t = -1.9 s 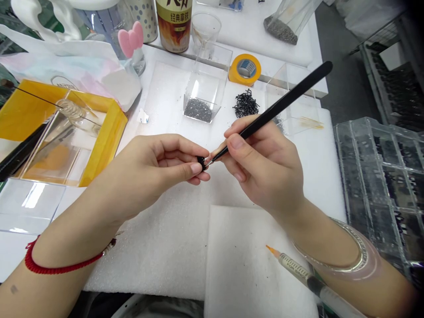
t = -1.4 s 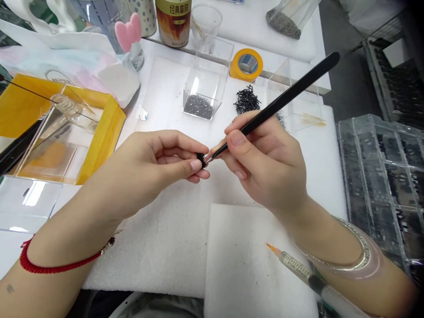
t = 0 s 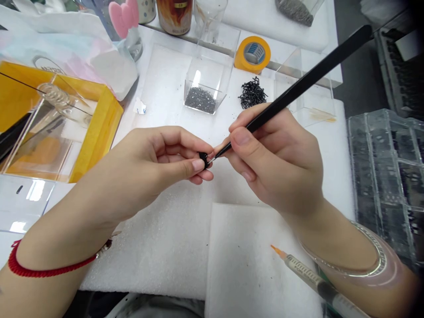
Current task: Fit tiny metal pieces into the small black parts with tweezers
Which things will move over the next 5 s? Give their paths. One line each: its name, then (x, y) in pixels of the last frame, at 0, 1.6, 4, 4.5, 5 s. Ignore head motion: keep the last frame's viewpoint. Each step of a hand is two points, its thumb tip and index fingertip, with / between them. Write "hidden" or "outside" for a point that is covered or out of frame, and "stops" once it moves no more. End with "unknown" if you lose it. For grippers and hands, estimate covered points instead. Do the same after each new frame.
black tweezers: (291, 93) (299, 89) (278, 109) (279, 108) (282, 107)
small black plastic part: (203, 160) (206, 161) (203, 183) (203, 183) hidden
right hand: (233, 129)/(238, 129) (243, 118)/(244, 120) (257, 134)/(260, 131) stops

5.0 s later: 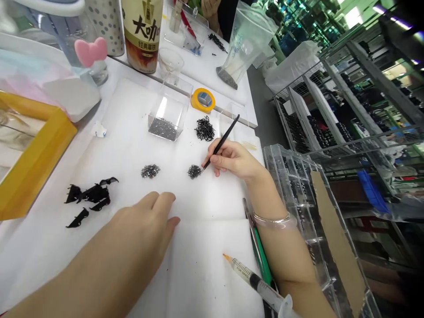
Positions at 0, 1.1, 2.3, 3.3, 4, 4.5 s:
black tweezers: (221, 141) (229, 134) (218, 138) (220, 135) (243, 158) (242, 159)
small black plastic part: hidden (168, 214) (173, 219) (170, 218) (167, 198) (167, 197)
right hand: (209, 159)/(210, 156) (208, 147)/(210, 145) (197, 153)/(200, 150) (199, 149)/(203, 148) (198, 173)/(204, 171) (193, 179)/(198, 173)

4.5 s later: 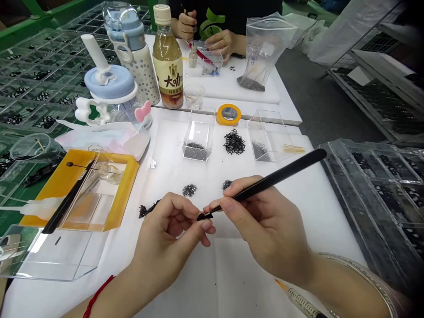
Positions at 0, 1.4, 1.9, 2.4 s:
black tweezers: (268, 182) (258, 179) (253, 179) (251, 176)

